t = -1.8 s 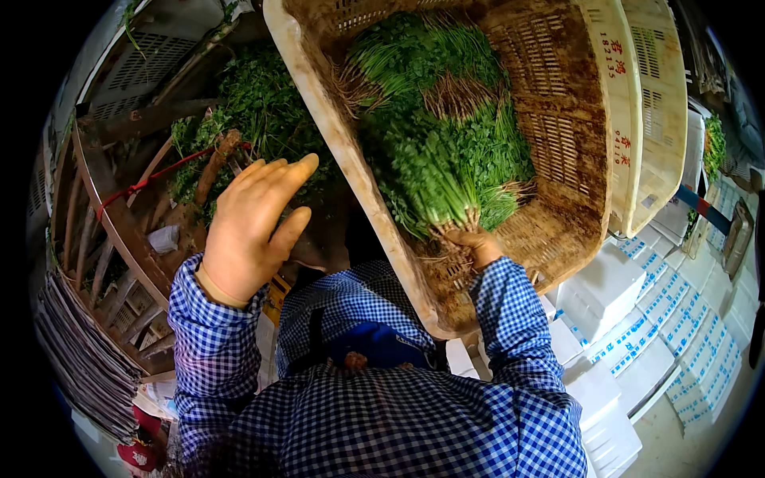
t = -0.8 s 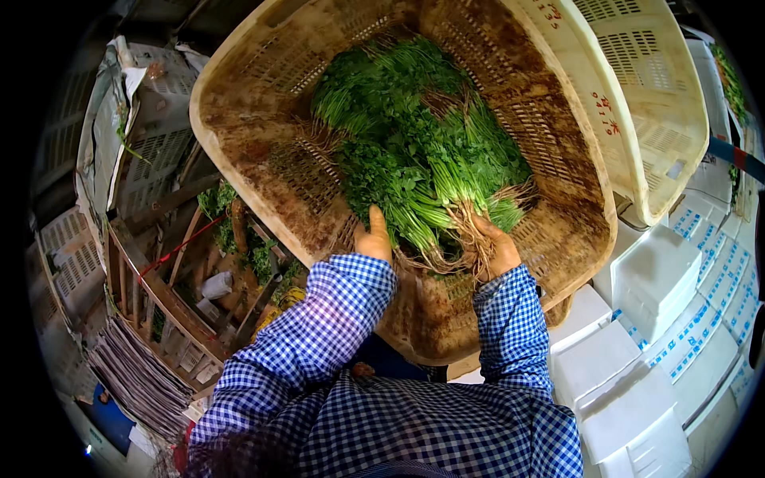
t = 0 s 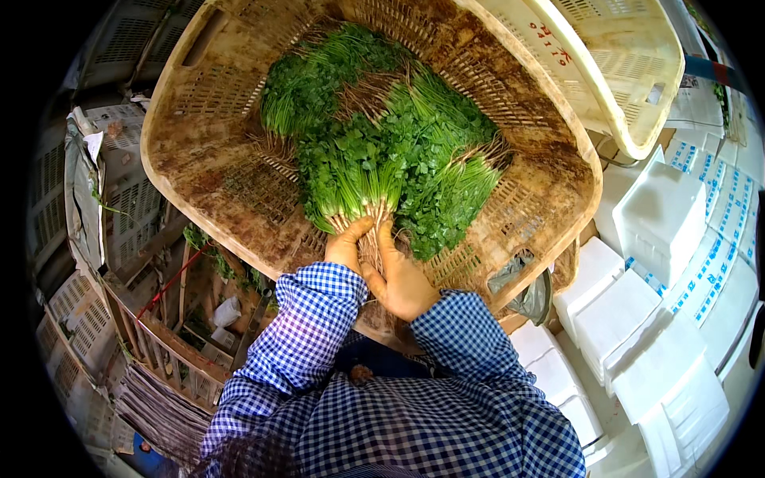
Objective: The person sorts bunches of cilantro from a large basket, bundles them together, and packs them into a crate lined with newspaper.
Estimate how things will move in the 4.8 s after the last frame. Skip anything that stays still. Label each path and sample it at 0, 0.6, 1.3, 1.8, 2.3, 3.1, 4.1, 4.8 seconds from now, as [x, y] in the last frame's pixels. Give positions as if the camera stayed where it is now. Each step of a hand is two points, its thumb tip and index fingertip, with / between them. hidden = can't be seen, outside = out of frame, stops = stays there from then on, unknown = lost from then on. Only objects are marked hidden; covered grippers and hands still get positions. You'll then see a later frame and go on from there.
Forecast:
bunch of cilantro with roots: [356, 182] [340, 170] [324, 158] [347, 190] [139, 345] [187, 333] [186, 366] [179, 377]
left hand: [367, 220]/[370, 219] [326, 201]/[329, 203] [311, 190]/[321, 189] [312, 289]/[333, 270] [222, 415]/[198, 403] [230, 352]/[229, 344] [196, 394]/[188, 384] [194, 397]/[181, 387]
right hand: [364, 267]/[390, 223] [415, 193]/[406, 187] [376, 219]/[386, 213] [383, 234]/[365, 224] [190, 370]/[187, 364] [212, 350]/[204, 338] [176, 348]/[163, 312] [193, 385]/[178, 385]

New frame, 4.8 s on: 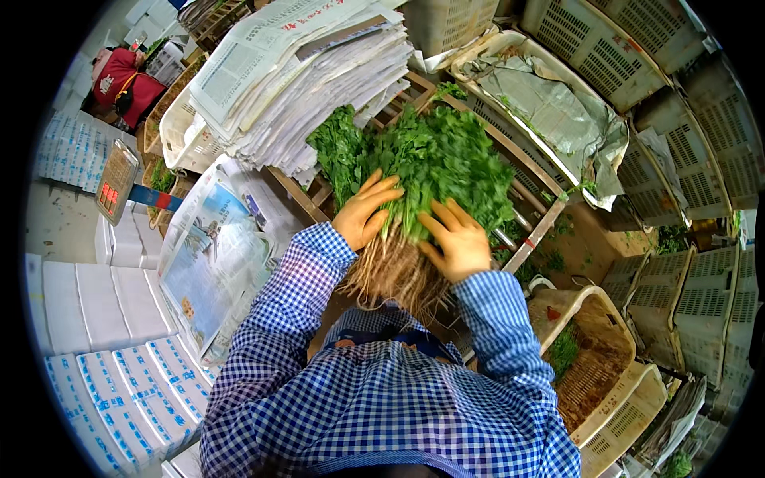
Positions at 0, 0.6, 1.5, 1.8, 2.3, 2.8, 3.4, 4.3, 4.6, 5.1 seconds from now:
bunch of cilantro with roots: [412, 197] [407, 201] [418, 197] [437, 173] [416, 226] [409, 229] [406, 220] stops
left hand: [387, 212]/[399, 191] [323, 210]/[346, 181] [365, 201]/[415, 172] [389, 191]/[414, 137] [380, 192]/[363, 177] [382, 189]/[373, 183] [376, 177]/[368, 139] [425, 281]/[451, 254] [424, 282]/[450, 253] [392, 221]/[399, 196]
right hand: [426, 242]/[426, 213] [485, 266]/[484, 231] [459, 236]/[446, 181] [458, 212]/[476, 166] [469, 224]/[489, 214] [448, 237]/[479, 223] [488, 223]/[511, 206] [548, 159]/[556, 163] [474, 164]/[486, 157] [450, 167]/[462, 152]

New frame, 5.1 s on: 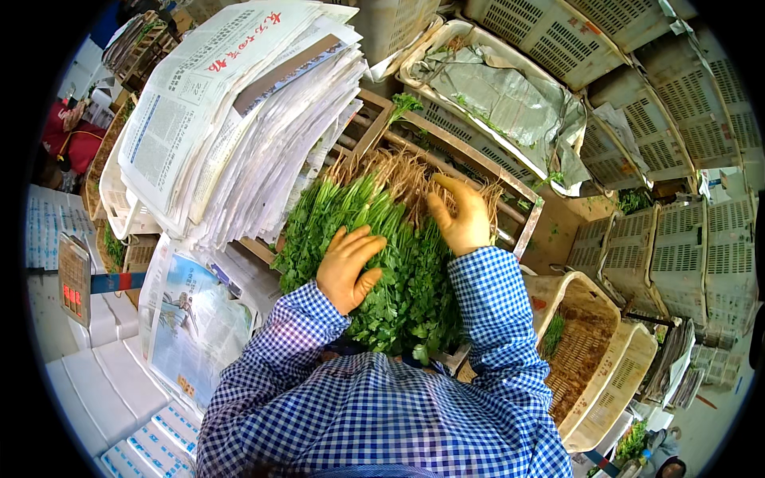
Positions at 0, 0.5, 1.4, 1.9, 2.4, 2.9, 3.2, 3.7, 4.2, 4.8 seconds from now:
loose cilantro sprig: hidden hidden hidden hidden [366, 184] [548, 218] hidden hidden hidden hidden
left hand: [385, 276]/[382, 240] [369, 279]/[380, 248] [393, 292]/[396, 269] [367, 268]/[354, 229] [357, 274]/[340, 225] [349, 263]/[335, 227] [362, 227]/[334, 190] [400, 251]/[395, 198] [391, 250]/[386, 224] [363, 235]/[366, 217]
right hand: [430, 198]/[439, 178] [417, 213]/[419, 192] [339, 208]/[349, 175] [446, 141]/[434, 144] [389, 188]/[393, 194] [535, 232]/[545, 228] [440, 264]/[470, 247] [445, 226]/[456, 209] [426, 221]/[433, 209] [401, 198]/[411, 187]

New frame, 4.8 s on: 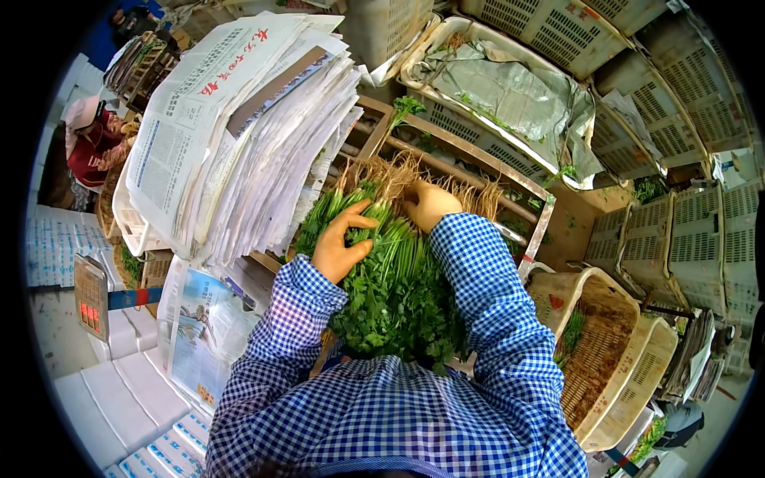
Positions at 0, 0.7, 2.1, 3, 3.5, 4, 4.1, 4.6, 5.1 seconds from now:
left hand: [369, 244]/[370, 226] [402, 267]/[397, 243] [390, 277]/[362, 242] [456, 277]/[464, 235] [454, 272]/[453, 263] [454, 274]/[454, 264] [459, 275]/[458, 261] [458, 276]/[456, 260] [441, 276]/[443, 256]
right hand: [406, 203]/[416, 191] [423, 187]/[424, 177] [493, 242]/[515, 231] [493, 248]/[508, 239] [487, 263]/[503, 245] [495, 265]/[514, 240] [503, 266]/[519, 243] [470, 243]/[482, 220] [441, 210]/[442, 196]

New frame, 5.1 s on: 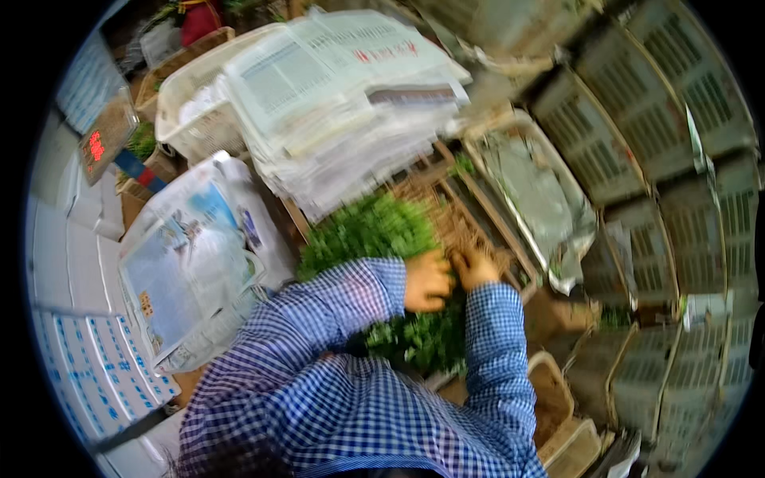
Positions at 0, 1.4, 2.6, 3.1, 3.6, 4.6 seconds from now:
bunch of cilantro with roots: [400, 263] [426, 276] [437, 277] [437, 277] [432, 276] [418, 300]
left hand: [442, 305]/[449, 291] [412, 260]/[392, 215] [427, 257]/[412, 210] [440, 328]/[458, 299] [411, 247]/[387, 210] [402, 257]/[399, 234]
right hand: [463, 257]/[467, 248] [538, 250]/[536, 251] [472, 268]/[478, 266] [536, 303]/[537, 301] [451, 299]/[473, 297] [502, 303]/[495, 293]

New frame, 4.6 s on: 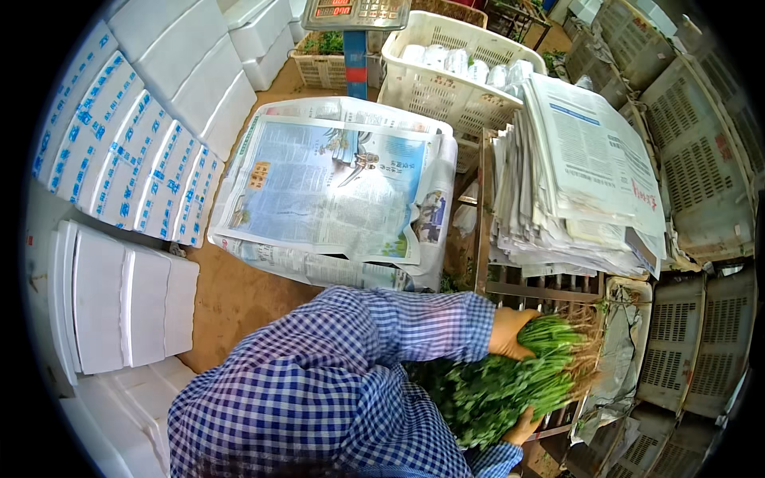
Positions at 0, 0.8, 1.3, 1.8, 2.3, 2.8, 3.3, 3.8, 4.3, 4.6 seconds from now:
bunch of cilantro with roots: [508, 376] [354, 203] [355, 205] [351, 194] [352, 196] [337, 185] stops
small cilantro leaf scrap: hidden hidden hidden hidden hidden hidden [376, 156] [375, 137] hidden hidden
left hand: [534, 342]/[533, 317] [335, 183]/[318, 177] [308, 207]/[298, 184] [345, 205]/[356, 179] [342, 196]/[336, 168] [347, 232]/[355, 202] [353, 241]/[359, 210] stops
right hand: [542, 414]/[540, 401] [394, 214]/[422, 192] [350, 243]/[369, 211] [361, 260]/[385, 223] [360, 257]/[385, 220] [361, 199]/[380, 170] [373, 163]/[375, 160] [384, 139]/[385, 136] [465, 297]/[461, 282] [374, 158]/[390, 161]

